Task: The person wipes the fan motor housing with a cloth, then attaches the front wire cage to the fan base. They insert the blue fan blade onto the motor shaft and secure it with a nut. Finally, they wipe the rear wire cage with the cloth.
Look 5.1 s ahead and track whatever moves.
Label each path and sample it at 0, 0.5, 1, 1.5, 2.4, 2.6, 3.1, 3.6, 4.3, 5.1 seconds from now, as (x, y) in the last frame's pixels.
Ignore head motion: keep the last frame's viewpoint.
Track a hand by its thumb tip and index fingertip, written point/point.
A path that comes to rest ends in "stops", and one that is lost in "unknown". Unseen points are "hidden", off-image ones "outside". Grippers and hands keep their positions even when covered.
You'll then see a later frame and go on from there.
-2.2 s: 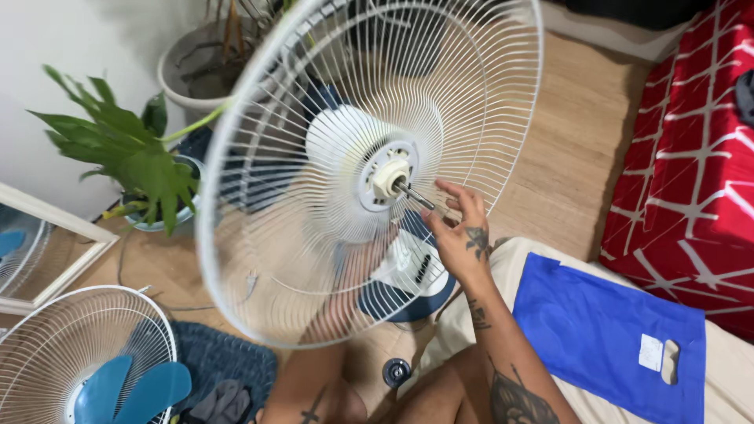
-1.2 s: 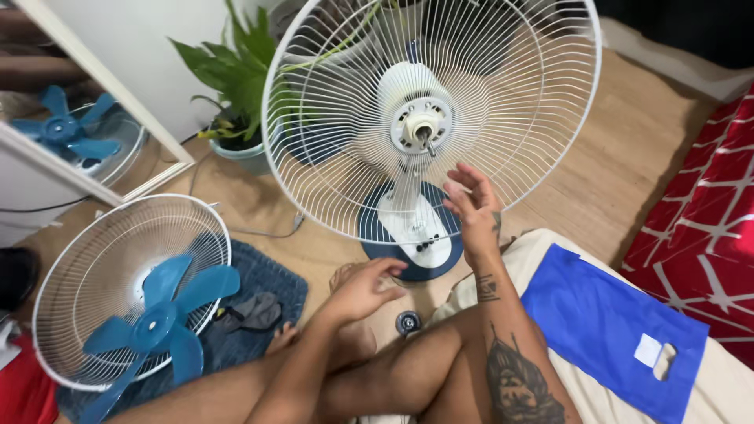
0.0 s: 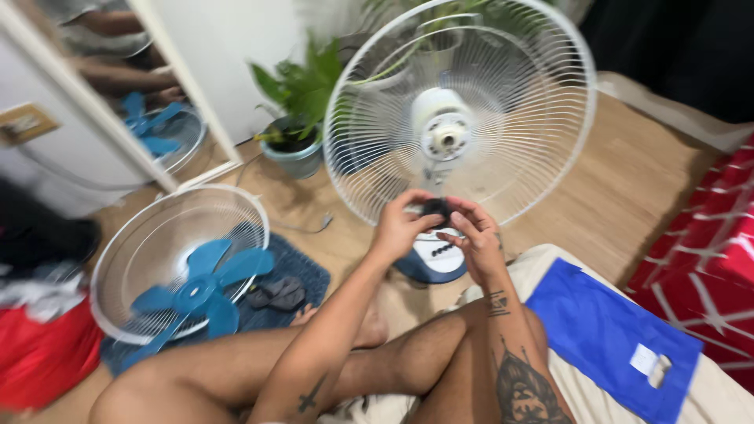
blue five-wing fan blade: (198, 293) (198, 293) (189, 297) (168, 237) (203, 202) (257, 181) (448, 170) (376, 225) (272, 226) (292, 210)
round black fan nut: (435, 213) (373, 215) (309, 272) (306, 272) (300, 272) stops
gray cloth with yellow trim: (273, 294) (273, 294) (273, 294) (273, 294) (273, 294) (273, 294) (273, 294) (273, 294) (273, 294) (179, 237)
left hand: (438, 216)/(434, 198) (282, 245)/(267, 233) (219, 296)/(188, 278) (128, 236)/(155, 228) (224, 215)/(159, 191) (274, 196)/(201, 150) (411, 182)/(403, 170) (346, 244)/(333, 218) (275, 289)/(274, 290) (166, 240)/(160, 237)
right hand: (457, 215)/(453, 201) (383, 210)/(387, 204) (313, 271)/(317, 265) (274, 297)/(266, 279) (238, 231)/(244, 202) (278, 210)/(286, 178) (481, 187)/(478, 167) (380, 248)/(409, 200) (263, 242)/(278, 227) (295, 209)/(298, 227)

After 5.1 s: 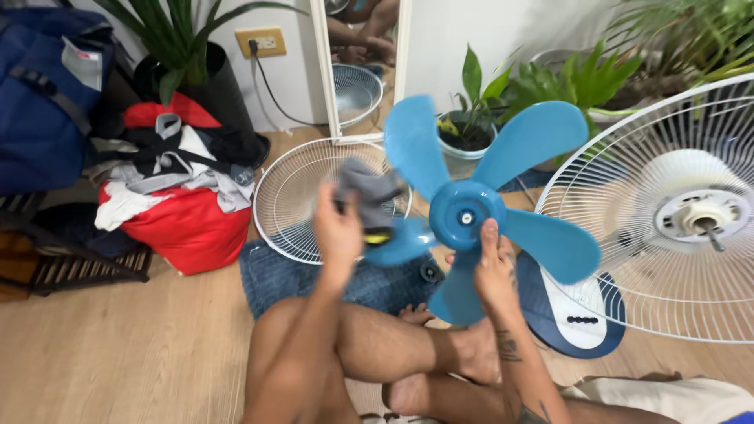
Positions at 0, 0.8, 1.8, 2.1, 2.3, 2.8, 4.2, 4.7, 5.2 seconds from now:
blue five-wing fan blade: (467, 216) (447, 236) (464, 243) (515, 233) (442, 216) (378, 232) (332, 238) (339, 251) (342, 274)
gray cloth with yellow trim: (368, 197) (378, 208) (410, 219) (344, 211) (188, 228) (269, 317) stops
left hand: (355, 194)/(350, 188) (387, 210)/(384, 189) (394, 242)/(411, 210) (313, 190)/(320, 173) (151, 235)/(137, 211) (271, 268)/(245, 244) (281, 234)/(289, 237) (280, 245)/(290, 247) (281, 273)/(290, 275)
right hand: (489, 221)/(467, 236) (456, 238)/(470, 250) (495, 252)/(497, 255) (483, 230)/(500, 214) (443, 236)/(465, 225) (385, 243)/(410, 232) (363, 222)/(355, 191) (394, 241)/(386, 236) (397, 267)/(387, 259)

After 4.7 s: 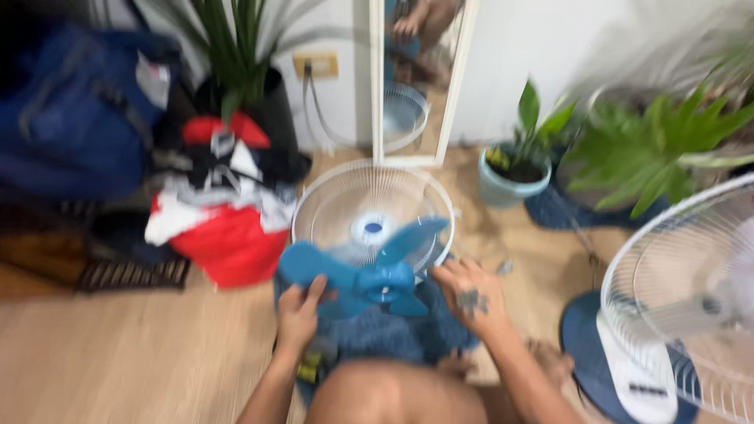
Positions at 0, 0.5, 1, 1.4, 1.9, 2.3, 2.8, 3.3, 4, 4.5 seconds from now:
white electric fan with rear cage and blue base: (713, 300) (713, 300) (713, 300) (713, 300) (713, 300) (713, 300) (713, 300) outside outside outside
blue five-wing fan blade: (384, 281) (384, 306) (450, 268) outside outside outside outside outside outside outside
left hand: (324, 269)/(332, 270) (321, 297)/(329, 299) (376, 266)/(378, 259) (676, 289)/(677, 264) outside outside (738, 199)/(708, 132) (712, 179)/(721, 162) (712, 183)/(710, 178) (720, 186)/(724, 179)
right hand: (444, 277)/(435, 270) (445, 305)/(434, 295) (526, 289)/(519, 278) outside outside outside outside (732, 332)/outside outside (732, 312)/outside

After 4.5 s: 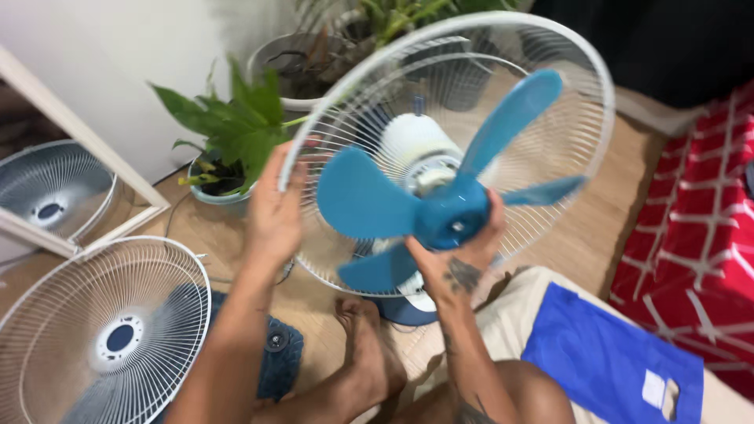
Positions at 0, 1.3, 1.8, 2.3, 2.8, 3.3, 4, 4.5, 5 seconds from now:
white electric fan with rear cage and blue base: (431, 177) (440, 190) (440, 190) (453, 190) (447, 185) (438, 180) stops
blue five-wing fan blade: (452, 216) (462, 228) (510, 284) (574, 311) (524, 267) (490, 259) (498, 259) (458, 233) (462, 234)
left hand: (306, 158)/(317, 142) (303, 246)/(305, 207) (457, 312)/(486, 272) (455, 233)/(460, 204) (456, 214)/(458, 204) (448, 216)/(453, 205) (434, 207)/(447, 199) (444, 214)/(454, 203) (440, 213)/(452, 201)
right hand: (409, 229)/(493, 189) (419, 253)/(504, 202) (467, 334)/(533, 249) (636, 358)/(551, 286) (498, 299)/(536, 247) (438, 290)/(540, 226) (503, 276)/(510, 264) (450, 246)/(474, 238) (448, 244)/(480, 241)

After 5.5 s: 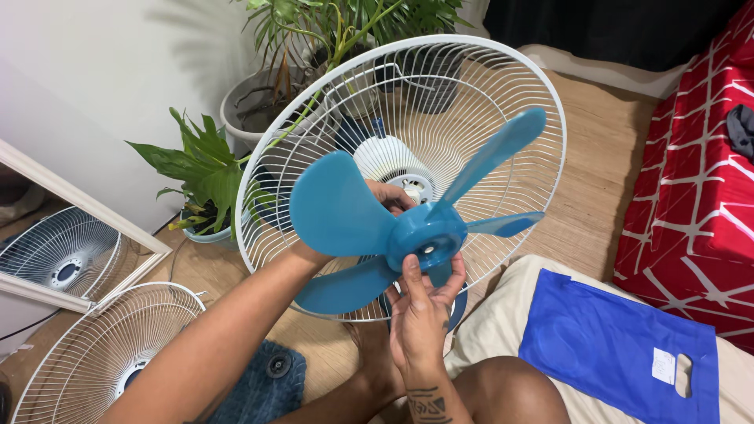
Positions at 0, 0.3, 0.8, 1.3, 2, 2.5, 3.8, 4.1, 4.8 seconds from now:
white electric fan with rear cage and blue base: (405, 188) (405, 183) (404, 181) (402, 174) (397, 186) (387, 187) (399, 189) (402, 189) (408, 189)
blue five-wing fan blade: (426, 238) (421, 232) (424, 233) (432, 268) (448, 293) (443, 257) (426, 229) (428, 229) (429, 238)
left hand: (406, 220)/(418, 209) (398, 225)/(406, 211) (404, 222)/(410, 212) (404, 209)/(414, 202) (405, 218)/(415, 210) (402, 218)/(409, 210) (390, 231)/(401, 216) (395, 226)/(404, 215) (404, 218)/(417, 197)
right hand: (412, 257)/(449, 242) (409, 249)/(437, 240) (431, 249)/(449, 240) (434, 285)/(464, 259) (475, 305)/(439, 259) (451, 272)/(446, 245) (426, 249)/(440, 239) (428, 251)/(443, 247) (434, 259)/(444, 257)

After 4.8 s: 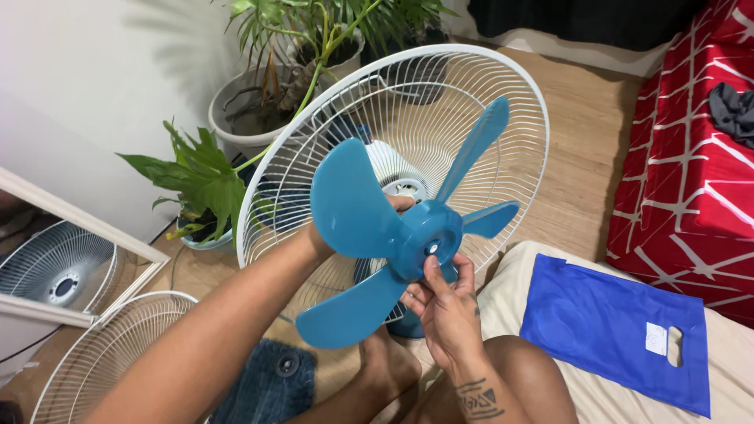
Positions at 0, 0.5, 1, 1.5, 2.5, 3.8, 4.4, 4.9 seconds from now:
white electric fan with rear cage and blue base: (402, 191) (399, 194) (395, 188) (403, 185) (401, 187) (378, 188) (358, 206) (358, 206)
blue five-wing fan blade: (426, 238) (433, 243) (425, 238) (425, 233) (420, 237) (418, 207) (387, 227) (387, 227)
round black fan nut: (287, 364) (287, 364) (287, 364) (287, 364) (287, 364) (287, 364) (287, 364) (265, 351)
left hand: (400, 220)/(411, 198) (418, 224)/(427, 220) (401, 203)/(409, 213) (397, 191)/(412, 209) (383, 188)/(401, 217) (296, 152)/(299, 126) (269, 331)/(262, 314) (286, 349)/(263, 336)
right hand: (434, 259)/(443, 255) (439, 263)/(456, 246) (428, 262)/(442, 242) (432, 247)/(434, 244) (428, 246)/(431, 244) (425, 222)/(439, 213) (283, 307)/(286, 274) (395, 340)/(397, 307)

